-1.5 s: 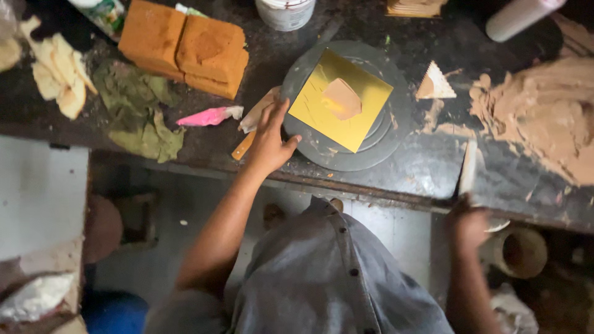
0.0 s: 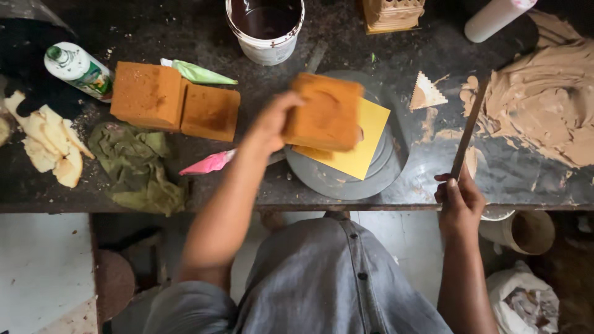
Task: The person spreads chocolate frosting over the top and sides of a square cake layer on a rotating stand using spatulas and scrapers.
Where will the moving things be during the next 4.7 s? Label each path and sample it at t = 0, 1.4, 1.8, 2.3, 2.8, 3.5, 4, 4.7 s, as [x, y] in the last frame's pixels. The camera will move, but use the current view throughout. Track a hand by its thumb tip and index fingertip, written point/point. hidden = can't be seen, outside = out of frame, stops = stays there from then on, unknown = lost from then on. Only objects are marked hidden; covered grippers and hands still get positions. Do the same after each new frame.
square sponge cake layer: [324, 113] [348, 121] [342, 145] stops
gold square cake board: [357, 148] [349, 124] [336, 147] stops
round gray cake turntable: [347, 139] [347, 139] [332, 130] [352, 153] [353, 153] [353, 153] [353, 153] [356, 139]
long metal frosting spatula: [468, 132] [428, 98] [489, 183] [520, 154] [508, 136] [502, 118] [467, 180] [458, 169]
left hand: [300, 101]/[311, 97] [328, 152]/[319, 120] [287, 131]/[273, 117] [310, 146]/[297, 131] [465, 88]/[462, 76] [455, 95]/[445, 83] [375, 141]/[358, 121] [323, 154]/[301, 141]
right hand: [449, 182]/[454, 160] [414, 145]/[410, 129] [469, 193]/[475, 190] [505, 174]/[516, 167] [518, 161]/[515, 150] [500, 138]/[510, 122] [486, 197]/[474, 183] [479, 187]/[477, 184]

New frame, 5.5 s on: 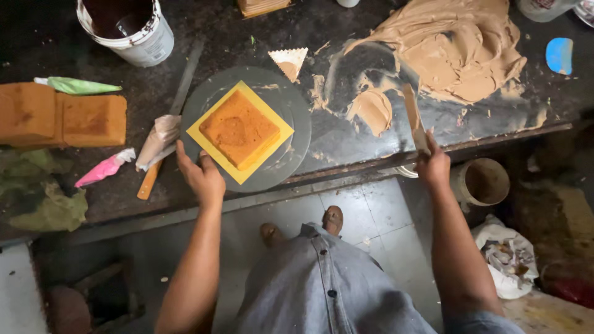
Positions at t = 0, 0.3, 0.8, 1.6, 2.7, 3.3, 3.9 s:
round gray cake turntable: [245, 129] [247, 132] [251, 133] [226, 137] [221, 138] [217, 143] [225, 139]
long metal frosting spatula: [416, 125] [387, 139] [424, 126] [362, 137] [387, 132] [291, 159] [383, 135]
left hand: [204, 153]/[178, 142] [206, 158]/[182, 147] [215, 165]/[190, 156] [215, 176]/[165, 165] [249, 187]/[185, 179] [255, 182]/[192, 187] [261, 182]/[200, 182]
right hand: [420, 154]/[424, 134] [404, 163]/[404, 148] [434, 154]/[434, 129] [382, 160]/[373, 140] [398, 166]/[398, 148] [333, 181]/[311, 169] [405, 166]/[400, 145]

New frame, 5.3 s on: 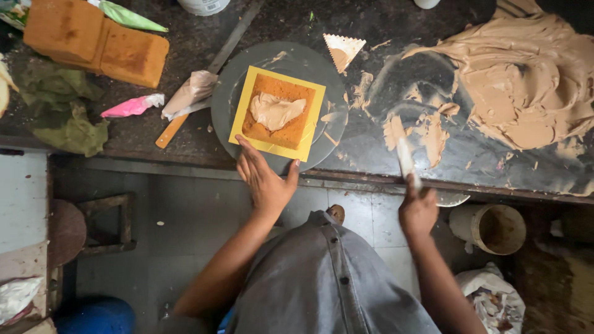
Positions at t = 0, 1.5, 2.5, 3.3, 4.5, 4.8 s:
round gray cake turntable: [279, 109] [283, 110] [261, 119] [251, 116] stops
long metal frosting spatula: [405, 158] [389, 155] [340, 121] [292, 141] [321, 95] [318, 125]
left hand: [298, 162]/[240, 141] [289, 163]/[232, 132] [276, 158]/[210, 116] [277, 158]/[212, 120] [278, 166]/[218, 130] [270, 153]/[208, 105]
right hand: [414, 190]/[414, 173] [403, 190]/[405, 166] [369, 176]/[362, 148] [312, 166]/[300, 142] [344, 138]/[344, 114] [341, 161]/[339, 141]

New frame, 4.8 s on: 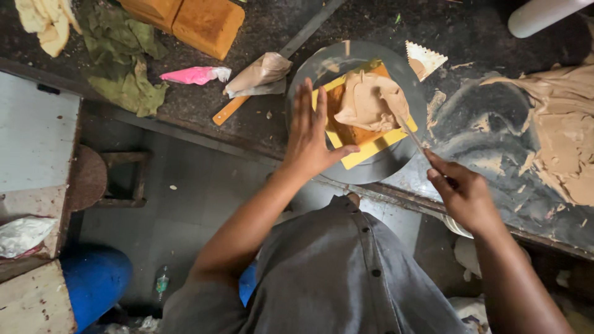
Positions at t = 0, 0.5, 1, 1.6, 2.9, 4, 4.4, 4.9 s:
gold square cake board: [364, 115] [362, 110] [359, 107] [352, 108] [358, 116] [358, 111] stops
long metal frosting spatula: [410, 133] [423, 116] [384, 135] [406, 128] [380, 145] [385, 144] [409, 128] [373, 138]
left hand: [358, 150]/[318, 89] [360, 162]/[309, 108] [356, 148]/[312, 97] [341, 148]/[303, 82] [353, 154]/[310, 96] [355, 146]/[311, 100] [343, 147]/[304, 86] [351, 145]/[313, 88]
right hand: [429, 174]/[429, 153] [442, 165]/[447, 141] [403, 172]/[401, 149] [430, 174]/[431, 150] [409, 190]/[405, 164] [406, 174]/[404, 148] [430, 176]/[433, 149] [399, 178]/[395, 152]

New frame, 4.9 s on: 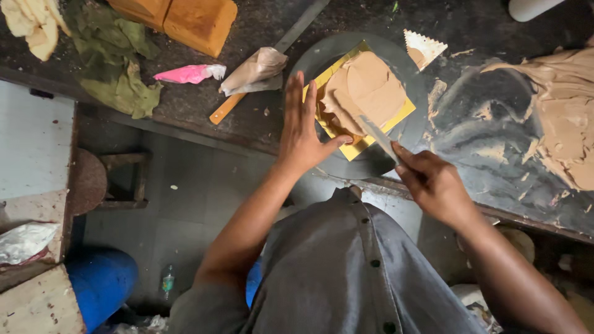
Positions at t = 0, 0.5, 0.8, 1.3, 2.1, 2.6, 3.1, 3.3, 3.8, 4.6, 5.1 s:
gold square cake board: [358, 101] [358, 100] [355, 103] [353, 102] [379, 95] stops
round gray cake turntable: [356, 105] [357, 105] [354, 107] [353, 107] [381, 98] stops
long metal frosting spatula: [373, 132] [440, 82] [424, 87] [410, 79] outside [539, 138] outside [570, 96] [518, 153] [521, 146] [530, 160]
left hand: [351, 140]/[309, 83] [337, 139]/[300, 87] [332, 134]/[314, 105] [330, 132]/[314, 107] [520, 211]/[494, 212] [476, 175]/[468, 187] [473, 197]/[460, 180] [444, 189]/[435, 176] [439, 181]/[428, 156] [435, 178]/[430, 148] [458, 190]/[451, 163]
right hand: [401, 172]/[396, 145] [436, 132]/[460, 102] [381, 151]/[402, 133] [371, 140]/[399, 126] outside [524, 172]/[518, 156] outside [569, 110]/[579, 100] [533, 187]/[529, 181] [511, 174]/[517, 168] [564, 191]/[550, 174]

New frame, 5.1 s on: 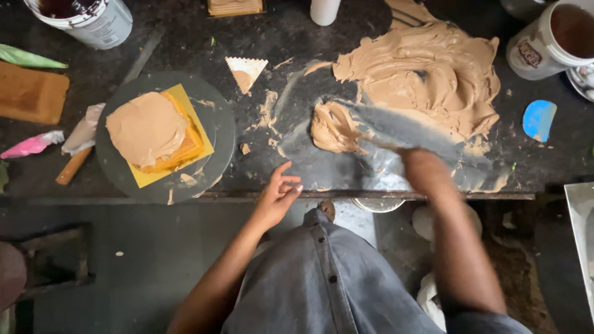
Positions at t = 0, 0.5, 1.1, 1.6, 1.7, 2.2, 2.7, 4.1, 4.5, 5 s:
long metal frosting spatula: [376, 141] [371, 110] [371, 133] [399, 69] [381, 73] [350, 139] [339, 144] [346, 144] [366, 148] [349, 126]
left hand: [298, 189]/[288, 165] [299, 182]/[286, 159] [298, 179]/[288, 158] [302, 187]/[290, 167] [306, 187]/[294, 166] [276, 194]/[269, 167] [256, 201]/[254, 173] [268, 198]/[270, 177] [281, 186]/[280, 164] [332, 172]/[331, 172]
right hand: [411, 162]/[396, 149] [380, 138]/[385, 130] [411, 149]/[396, 141] [407, 93]/[410, 86] [394, 98]/[396, 88] [370, 162]/[367, 158] [349, 154]/[350, 167] [355, 163]/[357, 162] [363, 158]/[369, 163] [338, 156]/[335, 147]

